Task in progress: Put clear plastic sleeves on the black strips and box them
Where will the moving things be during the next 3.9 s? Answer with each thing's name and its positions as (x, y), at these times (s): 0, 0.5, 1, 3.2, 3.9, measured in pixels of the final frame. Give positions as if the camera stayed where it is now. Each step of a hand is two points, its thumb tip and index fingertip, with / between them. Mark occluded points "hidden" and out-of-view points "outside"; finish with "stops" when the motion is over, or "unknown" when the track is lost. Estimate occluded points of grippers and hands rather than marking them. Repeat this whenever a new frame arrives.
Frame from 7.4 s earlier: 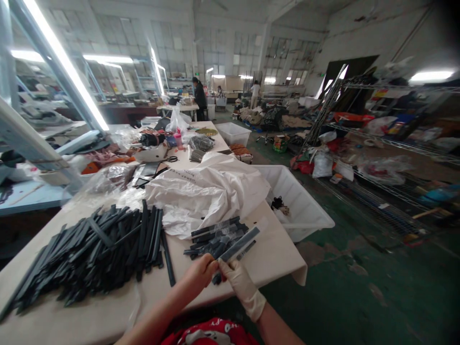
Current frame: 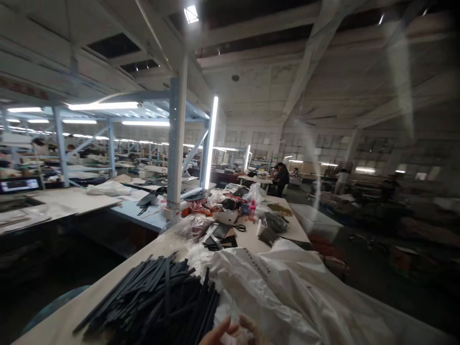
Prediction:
clear plastic sleeve: (236, 324) outside outside outside outside
left hand: (233, 317)/(241, 331) (250, 336)/outside outside outside outside

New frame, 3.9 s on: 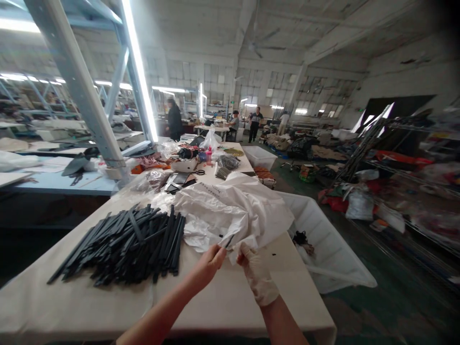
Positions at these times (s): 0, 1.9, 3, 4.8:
black strip: (224, 245) (229, 266) (212, 272) (212, 272)
clear plastic sleeve: (234, 251) (225, 269) (215, 250) hidden
left hand: (226, 251)/(222, 259) (221, 273)/(220, 282) (220, 217)/(221, 220) unknown

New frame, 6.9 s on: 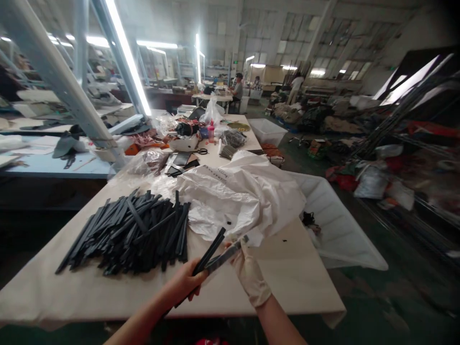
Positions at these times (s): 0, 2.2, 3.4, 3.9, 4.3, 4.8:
black strip: (221, 259) hidden (227, 250) stops
black strip: (204, 262) (252, 252) (255, 272) (268, 259) (265, 271) (237, 269)
black strip: (202, 260) (253, 256) (259, 267) (253, 258) (254, 268) (237, 237)
clear plastic sleeve: hidden (266, 255) (281, 249) (272, 253) (266, 269) (240, 267)
left hand: (214, 271)/(212, 273) (265, 252)/(261, 258) (265, 278)/(259, 283) (263, 272)/(256, 274) (262, 279)/(256, 285) (229, 257)/(228, 261)
right hand: (236, 241)/(231, 242) (274, 256)/(266, 253) (281, 254)/(276, 258) (279, 264)/(266, 270) (285, 261)/(271, 261) (245, 267)/(240, 278)

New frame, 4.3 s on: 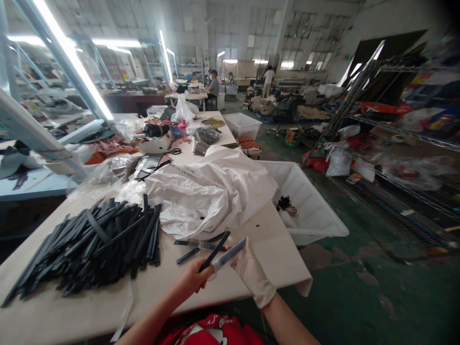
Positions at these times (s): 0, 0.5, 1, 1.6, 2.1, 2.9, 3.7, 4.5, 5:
black strip: (225, 258) (206, 262) stops
black strip: (211, 257) (197, 230) (186, 211) (195, 221) (213, 257) (217, 261) (218, 255) (197, 261) (197, 261)
clear plastic sleeve: (227, 256) (210, 260) (210, 260) hidden hidden hidden hidden hidden hidden
clear plastic sleeve: hidden hidden hidden (198, 247) (242, 231) (238, 244) (214, 259) hidden hidden
clear plastic sleeve: hidden hidden hidden hidden hidden hidden hidden (184, 208) (185, 233)
left hand: (217, 266)/(214, 273) (193, 252)/(192, 256) (185, 216)/(186, 219) (197, 228)/(197, 235) (207, 268)/(205, 284) (205, 266)/(206, 274) (211, 259)/(210, 266) (181, 217)/(183, 207) (179, 233)/(184, 228)
right hand: (235, 244)/(224, 247) (212, 259)/(208, 270) (206, 243)/(204, 252) (193, 252)/(199, 263) (242, 228)/(239, 235) (225, 245)/(210, 250) (219, 250)/(209, 263) (195, 234)/(192, 246) (187, 241)/(190, 237)

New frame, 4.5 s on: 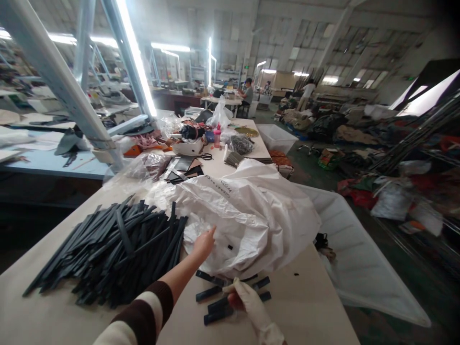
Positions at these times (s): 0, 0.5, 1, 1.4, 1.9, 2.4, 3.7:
black strip: hidden hidden hidden hidden hidden (199, 257) (282, 336)
pair of black strips: hidden hidden hidden hidden hidden (190, 256) (255, 308)
clear plastic sleeve: (217, 231) (229, 284) (241, 333) (219, 344) (223, 286) (251, 278) (277, 339)
left hand: (213, 241)/(215, 228) (224, 285)/(227, 274) (217, 339)/(222, 323) (223, 310)/(222, 292) (179, 260)/(175, 244) (188, 271)/(187, 270) (254, 342)/(252, 340)
right hand: (236, 281)/(228, 293) (232, 301)/(230, 284) (244, 339)/(255, 302) outside (224, 281)/(220, 291) (252, 267)/(249, 272) (287, 328)/(263, 315)

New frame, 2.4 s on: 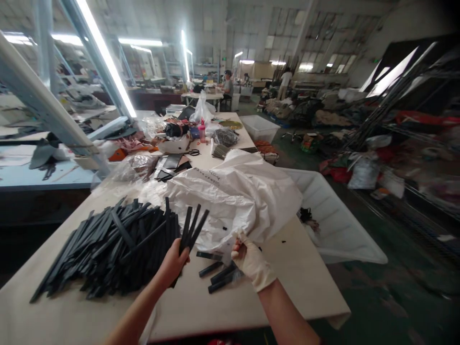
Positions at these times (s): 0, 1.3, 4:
black strip: (195, 235) (266, 276) hidden
pair of black strips: (187, 235) (245, 262) (247, 235)
clear plastic sleeve: (239, 240) (263, 278) hidden
left hand: (187, 247)/(186, 247) (245, 284)/(244, 284) (259, 253)/(254, 256)
right hand: (239, 231)/(237, 236) (268, 268)/(251, 265) (265, 260)/(252, 259)

